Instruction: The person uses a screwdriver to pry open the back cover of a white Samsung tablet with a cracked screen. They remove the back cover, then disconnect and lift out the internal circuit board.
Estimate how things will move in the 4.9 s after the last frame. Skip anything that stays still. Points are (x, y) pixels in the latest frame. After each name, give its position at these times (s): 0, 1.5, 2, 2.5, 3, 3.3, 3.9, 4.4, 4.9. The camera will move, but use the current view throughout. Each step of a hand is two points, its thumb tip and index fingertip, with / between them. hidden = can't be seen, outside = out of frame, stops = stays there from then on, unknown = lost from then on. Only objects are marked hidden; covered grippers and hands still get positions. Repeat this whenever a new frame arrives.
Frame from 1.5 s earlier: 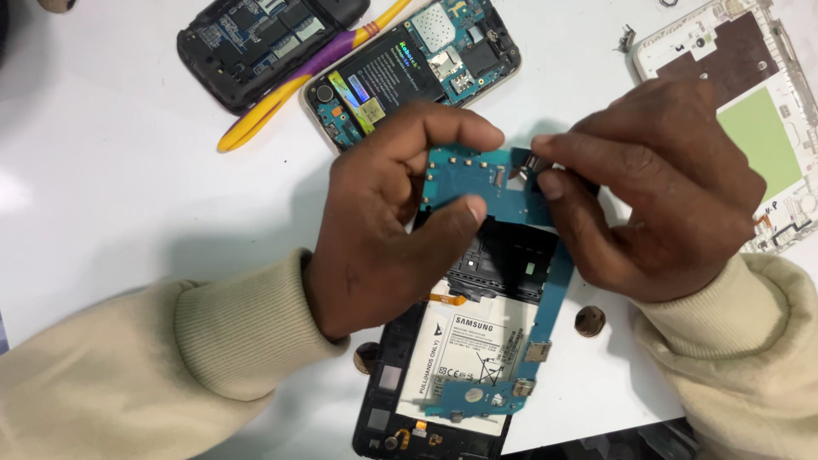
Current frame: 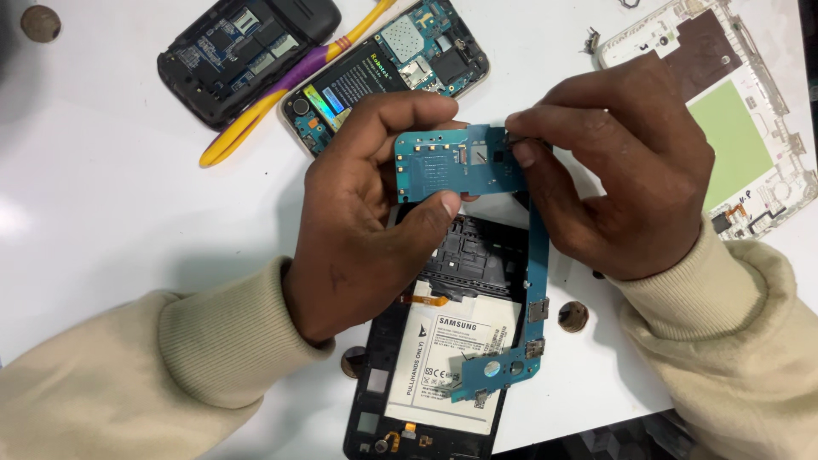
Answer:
blue C-shaped circuit board: (492, 176) (492, 146) (483, 145) (476, 159) (477, 164) (482, 168) (482, 190) (488, 193) (499, 156)
small camera module with flex connector: hidden hidden hidden hidden hidden hidden (481, 166) (515, 150) (553, 133)
left hand: (451, 201)/(443, 121) (466, 172)/(468, 95) (471, 174)/(468, 91) (453, 187)/(452, 110) (456, 194)/(449, 113) (458, 199)/(455, 116) (463, 204)/(471, 140) (464, 200)/(470, 136) (440, 176)/(436, 111)
right hand: (524, 134)/(529, 130) (536, 142)/(525, 116) (521, 139)/(511, 122) (513, 149)/(508, 128) (507, 145)/(508, 128) (507, 141)/(514, 122) (494, 159)/(503, 140) (494, 160)/(505, 148) (559, 109)/(583, 121)

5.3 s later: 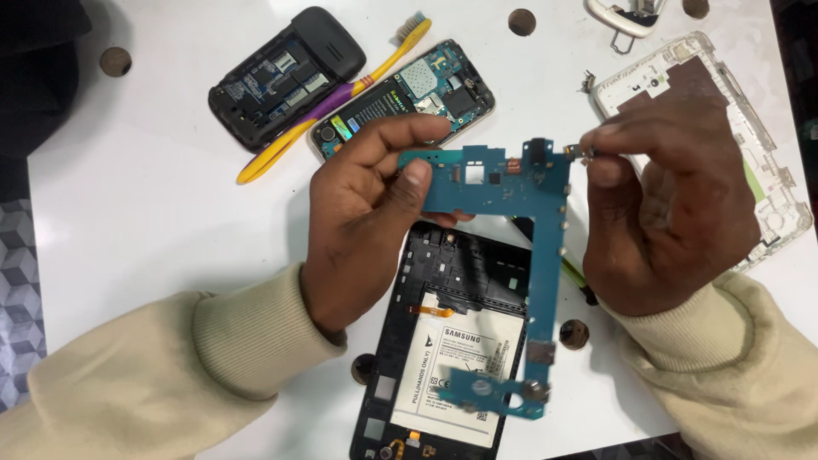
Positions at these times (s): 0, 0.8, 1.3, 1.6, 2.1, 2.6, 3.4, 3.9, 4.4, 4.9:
blue C-shaped circuit board: (498, 195) (506, 207) (508, 213) (508, 208) (507, 218) (506, 218) (505, 220) (502, 212) (500, 200) (504, 201)
left hand: (427, 164)/(443, 129) (444, 182)/(453, 144) (452, 185)/(457, 151) (454, 182)/(457, 152) (458, 201)/(457, 178) (455, 199)/(456, 178) (451, 202)/(460, 181) (446, 191)/(455, 174) (438, 184)/(446, 169) (443, 184)/(450, 168)
right hand: (588, 143)/(604, 127) (547, 162)/(547, 153) (543, 175)/(541, 177) (602, 162)/(558, 157) (571, 185)/(545, 169) (572, 177)/(548, 170) (578, 190)/(546, 191) (571, 176)/(544, 175) (547, 158)/(544, 161) (560, 148)/(561, 149)

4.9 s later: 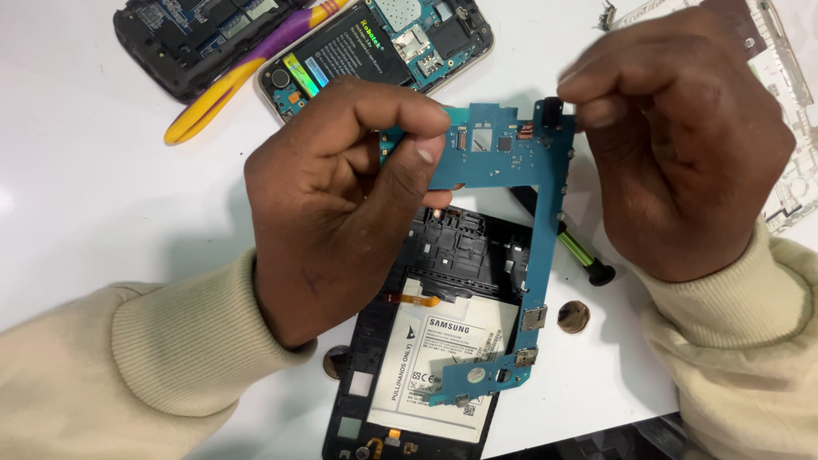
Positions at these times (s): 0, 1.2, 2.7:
left hand: (427, 144)/(436, 124) (442, 142)/(446, 115) (446, 146)/(455, 122)
right hand: (572, 99)/(574, 101) (620, 102)/(617, 90) (541, 149)/(552, 132)

